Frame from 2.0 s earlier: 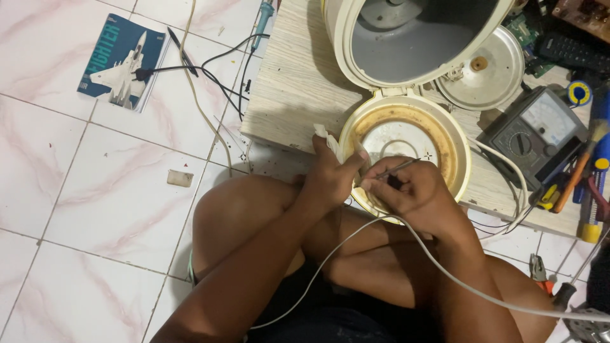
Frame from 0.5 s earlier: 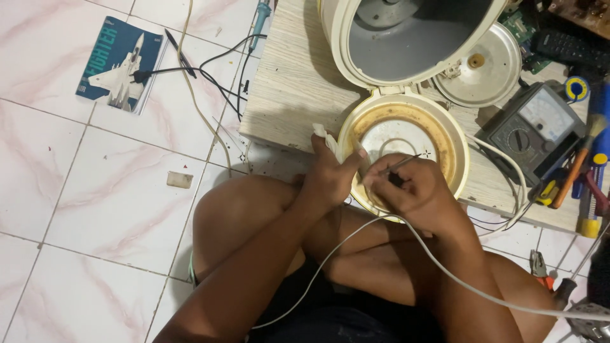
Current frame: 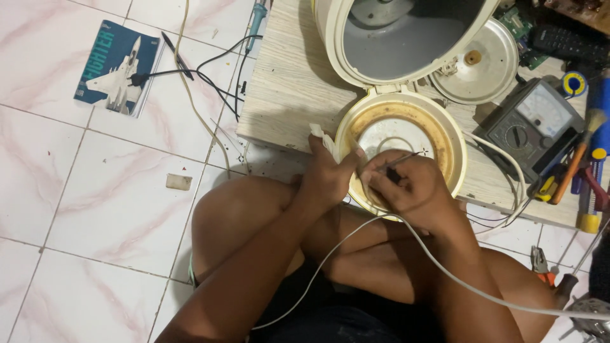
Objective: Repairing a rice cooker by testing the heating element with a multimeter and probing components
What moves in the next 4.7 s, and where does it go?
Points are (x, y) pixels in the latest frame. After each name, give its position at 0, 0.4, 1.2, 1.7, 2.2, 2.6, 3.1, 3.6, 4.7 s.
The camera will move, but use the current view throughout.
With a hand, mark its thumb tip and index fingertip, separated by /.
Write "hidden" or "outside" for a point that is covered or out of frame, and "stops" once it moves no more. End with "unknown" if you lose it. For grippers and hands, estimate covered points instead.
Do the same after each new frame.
left hand: (356, 154)/(332, 146) (365, 152)/(344, 128) (361, 150)/(330, 138) stops

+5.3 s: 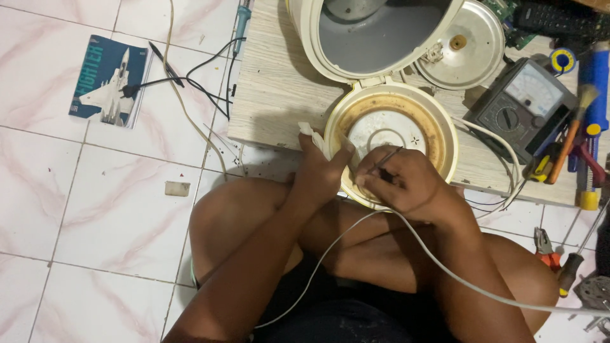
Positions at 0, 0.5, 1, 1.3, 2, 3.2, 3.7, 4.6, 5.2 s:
thin metal tool: (383, 160) (384, 162) (386, 162) (385, 163) (392, 166) (392, 163) (396, 168) stops
left hand: (354, 145)/(322, 135) (355, 146)/(322, 136) (356, 145)/(322, 134) (355, 146)/(322, 136) (355, 144)/(326, 138) (361, 149)/(325, 136) (360, 163)/(322, 138) (364, 162)/(319, 136) (367, 161)/(321, 138)
right hand: (363, 185)/(364, 181) (364, 186)/(366, 179) (365, 188)/(368, 181) (367, 189)/(368, 184) (374, 191)/(372, 184) (374, 185)/(374, 181) (373, 181)/(388, 191) (379, 194)/(377, 189) (377, 188)/(376, 183)

